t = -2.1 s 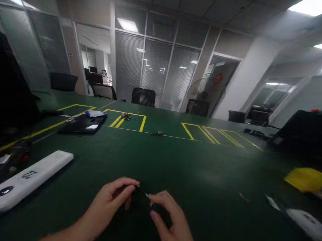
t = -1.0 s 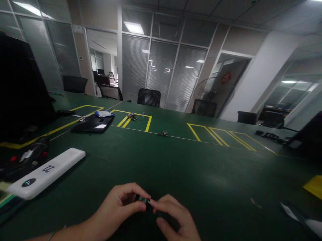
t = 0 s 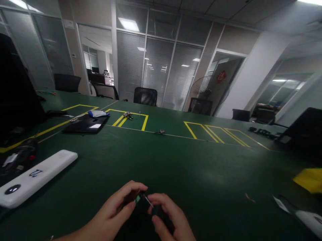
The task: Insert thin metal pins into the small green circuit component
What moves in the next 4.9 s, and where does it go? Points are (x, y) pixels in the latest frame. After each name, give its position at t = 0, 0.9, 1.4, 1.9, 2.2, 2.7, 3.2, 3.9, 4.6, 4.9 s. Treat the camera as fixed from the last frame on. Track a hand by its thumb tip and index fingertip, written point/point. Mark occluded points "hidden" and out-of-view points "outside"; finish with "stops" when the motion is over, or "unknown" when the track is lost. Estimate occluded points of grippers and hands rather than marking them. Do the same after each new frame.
small green circuit component in black casing: (139, 198) (137, 199) (137, 203) (138, 201) (142, 221) (149, 232) (145, 227) (140, 226) (150, 212) (150, 218)
small screwdriver with dark green handle: (154, 209) (151, 210) (154, 217) (155, 216) (160, 208) (160, 208) (159, 212) (158, 213) (167, 206) (164, 214)
left hand: (136, 202)/(147, 191) (141, 204)/(148, 195) (141, 209)/(147, 203) (142, 205)/(147, 199) (145, 229)/(151, 228) (147, 232)/(163, 237) outside/(143, 225) outside/(151, 221) (145, 232)/(152, 206) (151, 237)/(154, 209)
right hand: (154, 219)/(147, 200) (155, 218)/(144, 202) (155, 223)/(144, 208) (154, 221)/(146, 209) (158, 213)/(151, 199) (158, 213)/(151, 200) (161, 229)/(149, 209) (157, 235)/(148, 212) (157, 217)/(156, 194) (155, 228)/(154, 199)

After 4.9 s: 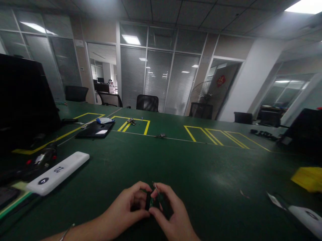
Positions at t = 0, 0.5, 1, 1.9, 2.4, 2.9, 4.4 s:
small green circuit component in black casing: (150, 202) (150, 202) (150, 202) (149, 200) (147, 200) (144, 192) (141, 187)
small screwdriver with dark green handle: (162, 199) (160, 198) (160, 199) (159, 201) (159, 203) (158, 199) (154, 197)
left hand: (151, 216)/(153, 196) (150, 216)/(154, 197) (150, 217)/(153, 196) (151, 206)/(154, 191) (150, 205)/(153, 199) (146, 196)/(153, 190) (143, 190)/(149, 184)
right hand: (154, 210)/(153, 188) (155, 209)/(151, 191) (155, 207)/(153, 190) (155, 211)/(150, 192) (156, 209)/(150, 197) (156, 203)/(151, 197) (154, 201)/(147, 189)

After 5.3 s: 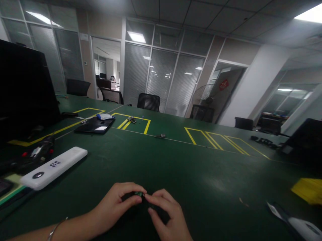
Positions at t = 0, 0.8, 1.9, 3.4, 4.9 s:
small green circuit component in black casing: (139, 195) (141, 194) (142, 192) (140, 193) (136, 202)
small screwdriver with dark green handle: (152, 206) (153, 202) (153, 202) (154, 200) (152, 197)
left hand: (142, 198)/(149, 195) (142, 193)/(152, 185) (143, 195)/(146, 188) (141, 190)/(144, 190) (140, 219)/(144, 201)
right hand: (154, 210)/(143, 197) (152, 206)/(146, 198) (152, 207)/(146, 195) (153, 205)/(148, 195) (147, 215)/(143, 195)

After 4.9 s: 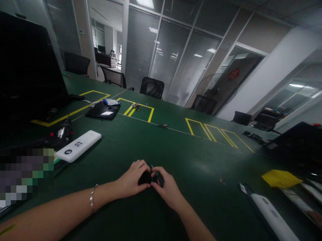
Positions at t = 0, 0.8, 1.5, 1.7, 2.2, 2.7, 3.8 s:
small green circuit component in black casing: (146, 178) (148, 172) (147, 173) (149, 173) (146, 171) (147, 169) (144, 170)
small screwdriver with dark green handle: (157, 175) (156, 173) (152, 178) (159, 181) (169, 204) (175, 184) (157, 166)
left hand: (149, 188)/(151, 178) (148, 183)/(152, 171) (150, 175)/(151, 172) (149, 176)/(150, 173) (147, 173)/(149, 169) (146, 172)/(149, 166) (143, 172)/(148, 167)
right hand: (153, 186)/(151, 174) (150, 178)/(152, 169) (149, 181)/(147, 171) (155, 180)/(152, 176) (159, 196)/(166, 210) (166, 176)/(170, 190) (151, 162)/(154, 171)

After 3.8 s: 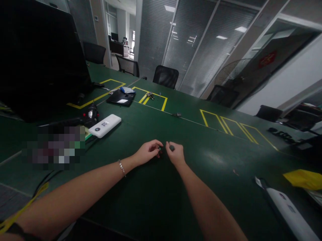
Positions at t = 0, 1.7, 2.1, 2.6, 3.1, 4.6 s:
small screwdriver with dark green handle: (172, 148) hidden hidden (180, 158) (175, 152) (169, 158)

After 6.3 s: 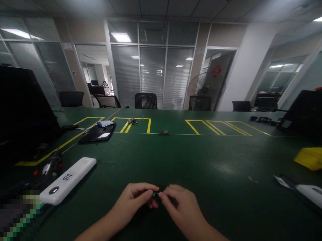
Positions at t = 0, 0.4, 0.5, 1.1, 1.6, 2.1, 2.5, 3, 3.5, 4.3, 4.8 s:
small green circuit component in black casing: (155, 195) (154, 195) (154, 194) (155, 197) (153, 190) (147, 183) (152, 184) (153, 183) (153, 184) (148, 182) (153, 185)
small screwdriver with dark green handle: (169, 199) (168, 199) (168, 199) (168, 200) (170, 194) (170, 194) (170, 193) (170, 193) (169, 195) (168, 197) (167, 204)
left hand: (155, 192)/(160, 191) (154, 192)/(160, 191) (154, 191)/(160, 190) (155, 193)/(160, 193) (153, 189)/(152, 185) (151, 186)/(151, 182) (153, 187)/(155, 181) (154, 185)/(154, 183) (154, 187)/(154, 185) (150, 181)/(150, 182) (154, 189)/(153, 188)
right hand: (161, 194)/(162, 205) (160, 194)/(161, 207) (160, 194)/(162, 206) (161, 196)/(162, 208) (164, 189)/(163, 200) (164, 191)/(161, 197) (164, 189)/(162, 198) (163, 190)/(161, 199) (163, 192)/(161, 200) (161, 197)/(160, 200) (158, 207)/(154, 205)

